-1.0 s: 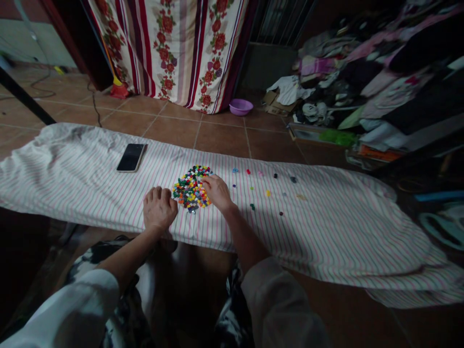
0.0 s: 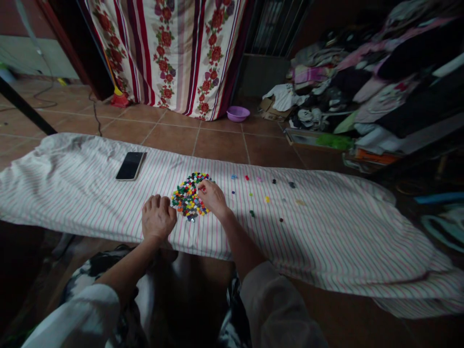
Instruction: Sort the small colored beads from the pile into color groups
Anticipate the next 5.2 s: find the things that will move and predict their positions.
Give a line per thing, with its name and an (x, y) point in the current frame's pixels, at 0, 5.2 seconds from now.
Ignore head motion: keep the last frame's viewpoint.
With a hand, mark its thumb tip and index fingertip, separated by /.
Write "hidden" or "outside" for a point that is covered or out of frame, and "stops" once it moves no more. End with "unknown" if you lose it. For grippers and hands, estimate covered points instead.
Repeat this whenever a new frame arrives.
right hand: (201, 191)/(197, 189) (301, 188)/(295, 183)

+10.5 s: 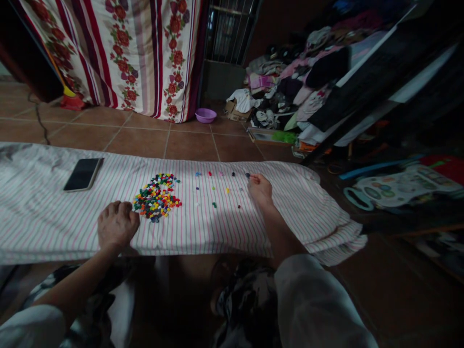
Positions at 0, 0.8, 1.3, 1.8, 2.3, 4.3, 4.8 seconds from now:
small red bead: hidden hidden (176, 204) (176, 203) (176, 204) (210, 185) (217, 173)

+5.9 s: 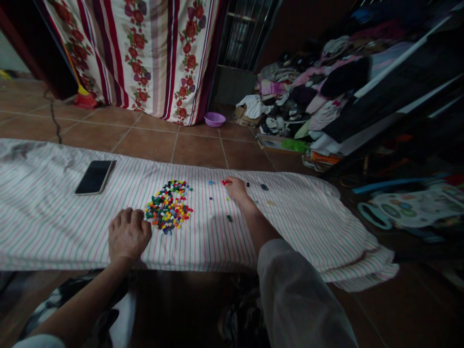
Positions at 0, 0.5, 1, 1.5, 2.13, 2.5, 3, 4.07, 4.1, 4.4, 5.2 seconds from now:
right hand: (228, 185)/(222, 182) (227, 184)/(222, 183) (210, 196)/(202, 192) (179, 214)/(173, 212) (156, 230)/(152, 220) (157, 226)/(155, 215) (152, 223)/(152, 213) (169, 215)/(165, 209) (169, 215)/(165, 209) (169, 213)/(166, 208) (167, 215)/(163, 212)

